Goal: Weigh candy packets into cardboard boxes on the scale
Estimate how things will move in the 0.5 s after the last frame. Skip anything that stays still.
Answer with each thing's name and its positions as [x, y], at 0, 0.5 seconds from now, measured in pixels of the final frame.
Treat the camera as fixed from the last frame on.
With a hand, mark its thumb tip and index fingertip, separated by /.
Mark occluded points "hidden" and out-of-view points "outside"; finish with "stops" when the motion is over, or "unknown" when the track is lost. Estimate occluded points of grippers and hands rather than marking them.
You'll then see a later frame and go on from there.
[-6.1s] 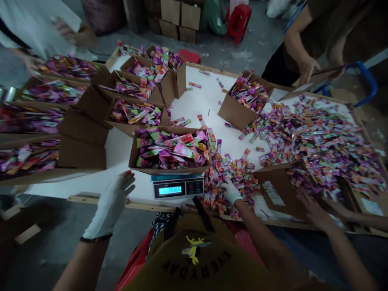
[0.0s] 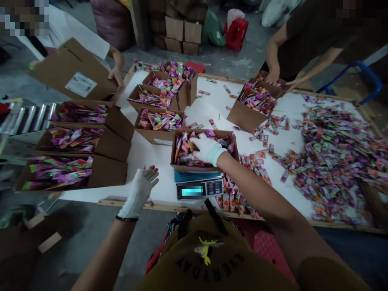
right hand: [194, 151]/[192, 140] [231, 131]/[236, 135]

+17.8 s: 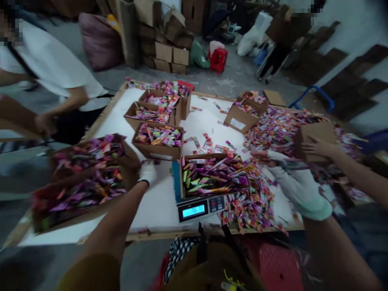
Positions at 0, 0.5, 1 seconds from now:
few candy packets: [264, 157] [295, 178] [281, 172]
small purple candy packet: [156, 162] [163, 178] [148, 215]
left hand: [160, 167]/[159, 163] [165, 180]/[164, 180] [152, 218]/[149, 219]
right hand: [269, 166]/[258, 157] [288, 189]/[296, 201] [281, 182]/[282, 186]

